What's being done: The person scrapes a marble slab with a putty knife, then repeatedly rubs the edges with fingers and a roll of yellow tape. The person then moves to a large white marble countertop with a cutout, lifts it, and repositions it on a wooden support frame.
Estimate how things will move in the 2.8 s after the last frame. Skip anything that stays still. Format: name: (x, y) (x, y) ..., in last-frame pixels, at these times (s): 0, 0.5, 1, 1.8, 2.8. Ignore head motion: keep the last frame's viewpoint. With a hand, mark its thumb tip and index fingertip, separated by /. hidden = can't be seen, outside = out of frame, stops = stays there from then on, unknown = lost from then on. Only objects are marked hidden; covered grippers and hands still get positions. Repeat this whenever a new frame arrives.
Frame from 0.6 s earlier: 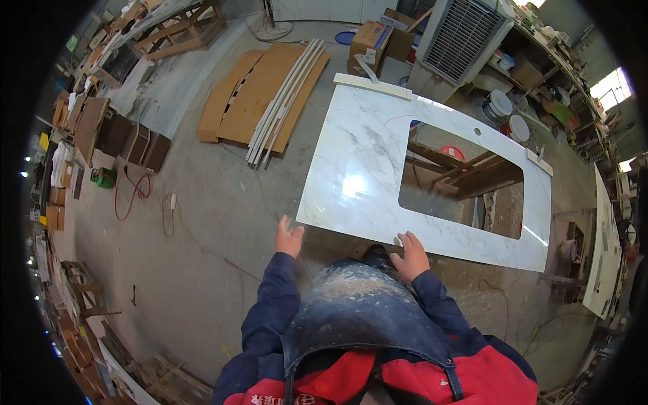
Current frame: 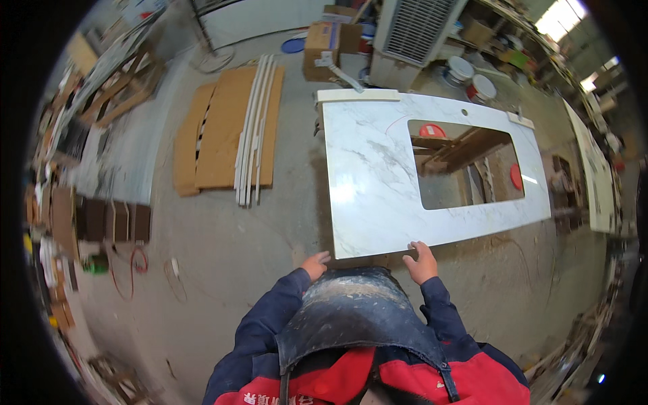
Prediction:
left hand: (327, 265)/(328, 250) (266, 239)/(266, 236) (258, 217)/(255, 217) (290, 149)/(292, 150) (379, 106)/(374, 105)
right hand: (405, 258)/(413, 245) (366, 285)/(374, 279) (347, 304)/(349, 301) (321, 271)/(321, 265) (318, 253)/(320, 246)

